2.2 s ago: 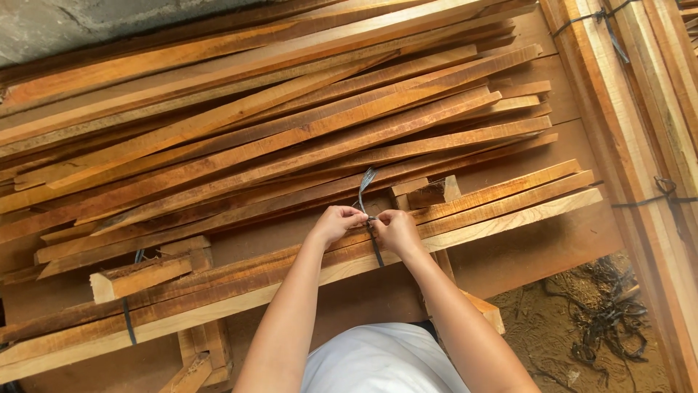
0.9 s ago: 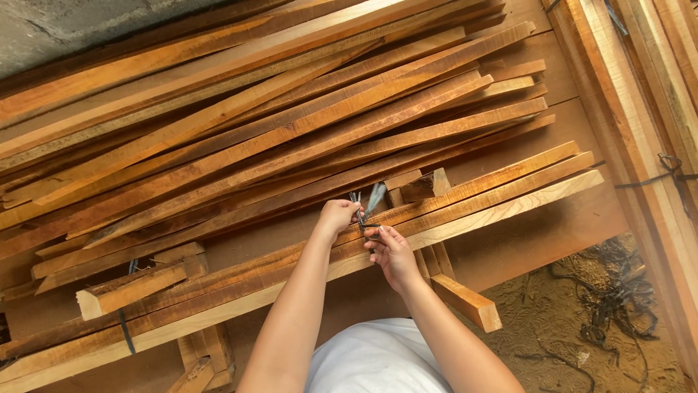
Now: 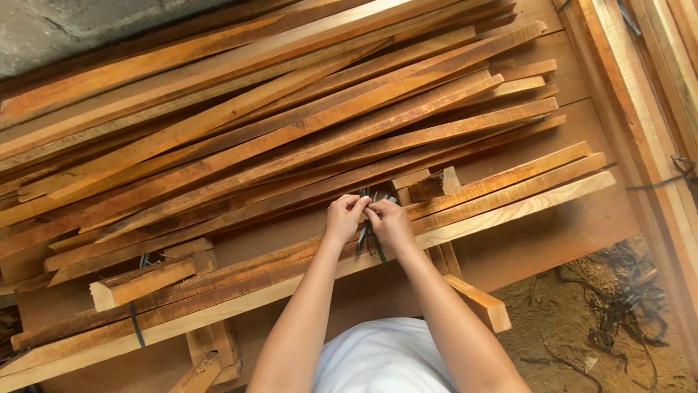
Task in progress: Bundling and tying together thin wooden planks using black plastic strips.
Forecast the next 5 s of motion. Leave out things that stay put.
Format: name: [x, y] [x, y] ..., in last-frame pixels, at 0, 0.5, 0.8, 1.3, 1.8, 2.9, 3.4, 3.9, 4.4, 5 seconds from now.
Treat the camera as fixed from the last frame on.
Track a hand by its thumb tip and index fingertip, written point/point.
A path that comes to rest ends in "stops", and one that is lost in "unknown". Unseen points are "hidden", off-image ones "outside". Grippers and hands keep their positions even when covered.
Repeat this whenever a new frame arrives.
bundle of thin wooden planks: [316, 265] [316, 265] [316, 265] [312, 261] [321, 271] [325, 284] [327, 283] [324, 285] [327, 283] [329, 287]
black plastic tying strip: [369, 216] [370, 216] [371, 212] [381, 232] [408, 238] [419, 267] [424, 266] [423, 269] [424, 269] [425, 276]
left hand: [367, 200]/[366, 200] [370, 218]/[371, 217] [374, 214]/[372, 213] [301, 262]/[283, 254] [312, 295]/[281, 264] [314, 316]/[295, 281] [317, 316]/[296, 283] [318, 316]/[297, 282] [318, 314]/[296, 283] [318, 317]/[301, 287]
right hand: [365, 213]/[366, 210] [365, 197]/[365, 199] [369, 165]/[365, 172] [320, 258]/[344, 234] [335, 286]/[348, 243] [356, 308]/[350, 270] [358, 308]/[355, 268] [356, 310]/[350, 271] [356, 309]/[353, 268] [341, 297]/[341, 278]

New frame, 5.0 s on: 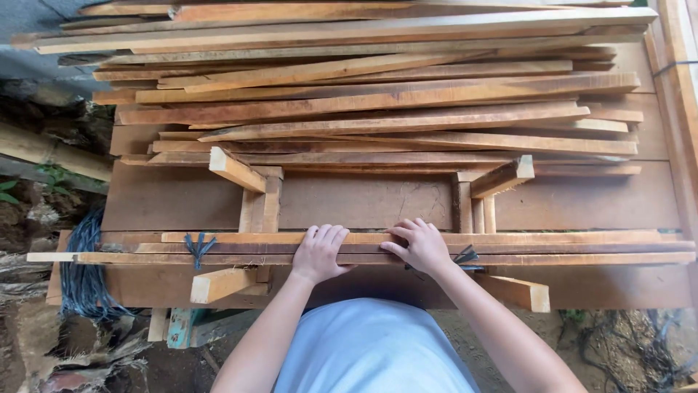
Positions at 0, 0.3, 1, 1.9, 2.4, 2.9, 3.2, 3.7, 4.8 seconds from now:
bundle of thin wooden planks: [365, 248] [363, 246] [369, 245] [359, 241] [322, 250] [298, 254] [298, 256] [338, 251] [368, 252]
black plastic tying strip: [465, 257] [465, 256] [435, 255] [434, 249] [428, 245] [407, 245] [408, 256] [437, 260] [437, 266]
left hand: [351, 266]/[347, 231] [351, 266]/[347, 230] [359, 254]/[349, 239] [298, 238]/[310, 239] [234, 253]/[265, 244] [218, 247]/[247, 252] [222, 249]/[252, 254] [356, 252]/[364, 261] [406, 259]/[406, 264]
right hand: [384, 246]/[388, 232] [381, 236]/[382, 233] [372, 232]/[388, 232] [371, 233]/[375, 228] [250, 246]/[270, 237] [242, 243]/[254, 238] [242, 249]/[253, 239] [397, 232]/[404, 223] [428, 250]/[426, 235]

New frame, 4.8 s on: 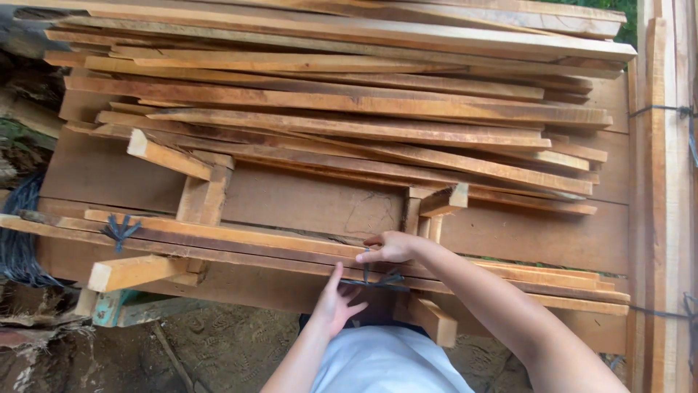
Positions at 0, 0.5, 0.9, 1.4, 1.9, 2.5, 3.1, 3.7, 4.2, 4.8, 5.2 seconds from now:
bundle of thin wooden planks: [305, 253] [312, 233] [313, 220] [302, 214] [319, 213] [319, 219] [295, 206] [237, 215] [237, 215] [251, 229] [268, 254]
black plastic tying strip: [373, 278] [386, 284] [380, 267] [374, 250] [369, 234] [365, 238] [362, 209] [331, 211] [312, 253] [349, 230] [360, 267]
left hand: [337, 266]/[345, 271] [261, 223]/[266, 236] [258, 216]/[267, 222] [254, 197]/[273, 218] [393, 202]/[390, 198] [405, 217]/[378, 217] [277, 229]/[283, 231] [149, 194]/[195, 216] [155, 202]/[189, 218] [217, 261]/[239, 266] [279, 281]/[283, 230]
right hand: [361, 261]/[370, 246] [349, 268]/[359, 218] [349, 252]/[356, 199] [346, 251]/[353, 197] [408, 240]/[400, 249] [433, 240]/[415, 232] [361, 229]/[358, 227] [212, 201]/[249, 202] [261, 193]/[285, 197] [264, 229]/[304, 220] [287, 284]/[296, 237]

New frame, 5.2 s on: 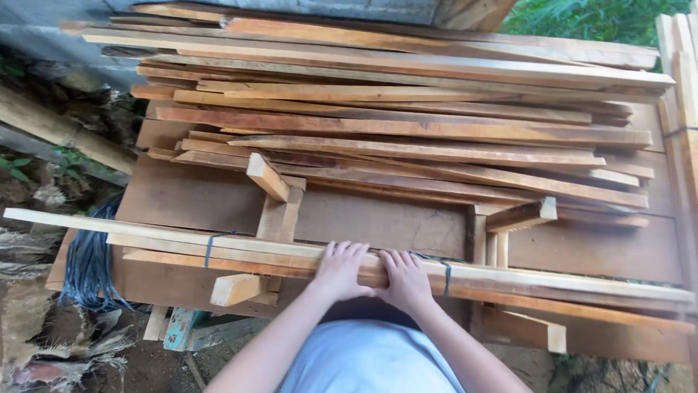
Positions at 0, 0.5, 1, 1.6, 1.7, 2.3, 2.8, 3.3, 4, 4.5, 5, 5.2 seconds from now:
bundle of thin wooden planks: [354, 269] [367, 267] [371, 271] [385, 266] [385, 274] [381, 268] [343, 262] [264, 253] [253, 249] [280, 253] [337, 266] [342, 247]
black plastic tying strip: [447, 277] [444, 274] [441, 271] [448, 273] [448, 277] [445, 274] [442, 266] [379, 258] [379, 253] [379, 250] [419, 244] [431, 242]
left hand: [371, 293]/[368, 246] [358, 287]/[359, 252] [431, 308]/[436, 257] [441, 293]/[448, 256] [441, 295]/[446, 260] [440, 294]/[447, 255] [270, 327]/[281, 314] [107, 241]/[168, 245] [156, 242]/[184, 239] [182, 296]/[190, 289] [316, 249]/[331, 262] [318, 236]/[324, 252]
right hand: [374, 297]/[379, 252] [395, 290]/[401, 258] [453, 254]/[455, 264] [469, 250]/[470, 268] [467, 253]/[468, 268] [463, 252]/[464, 268] [373, 240]/[376, 241] [162, 235]/[197, 233] [146, 234]/[193, 228] [252, 226]/[258, 222] [347, 268]/[361, 256] [354, 266]/[366, 232]

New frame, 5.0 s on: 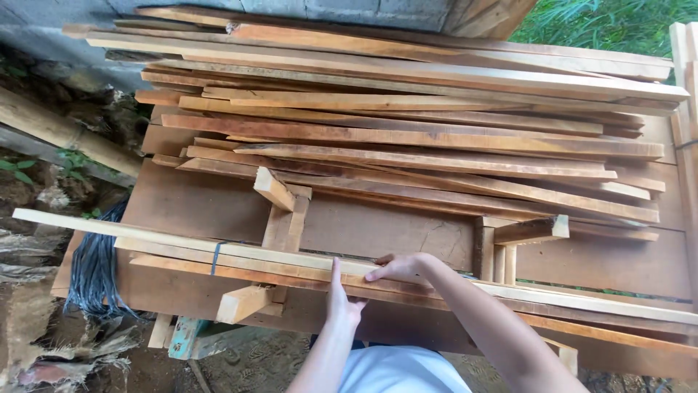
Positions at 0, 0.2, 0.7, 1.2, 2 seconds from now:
bundle of thin wooden planks: [354, 277] [358, 256] [370, 240] [382, 247] [373, 239]
black plastic tying strip: [438, 255] [449, 252] [448, 237] [447, 235] [446, 254]
left hand: [334, 261]/[347, 271] [334, 246]/[338, 260] [325, 232]/[335, 238] [322, 238]/[332, 243] [317, 217]/[324, 243]
right hand: [366, 281]/[377, 265] [372, 277]/[382, 240] [390, 267]/[391, 266] [499, 243]/[469, 255] [407, 222]/[420, 231]

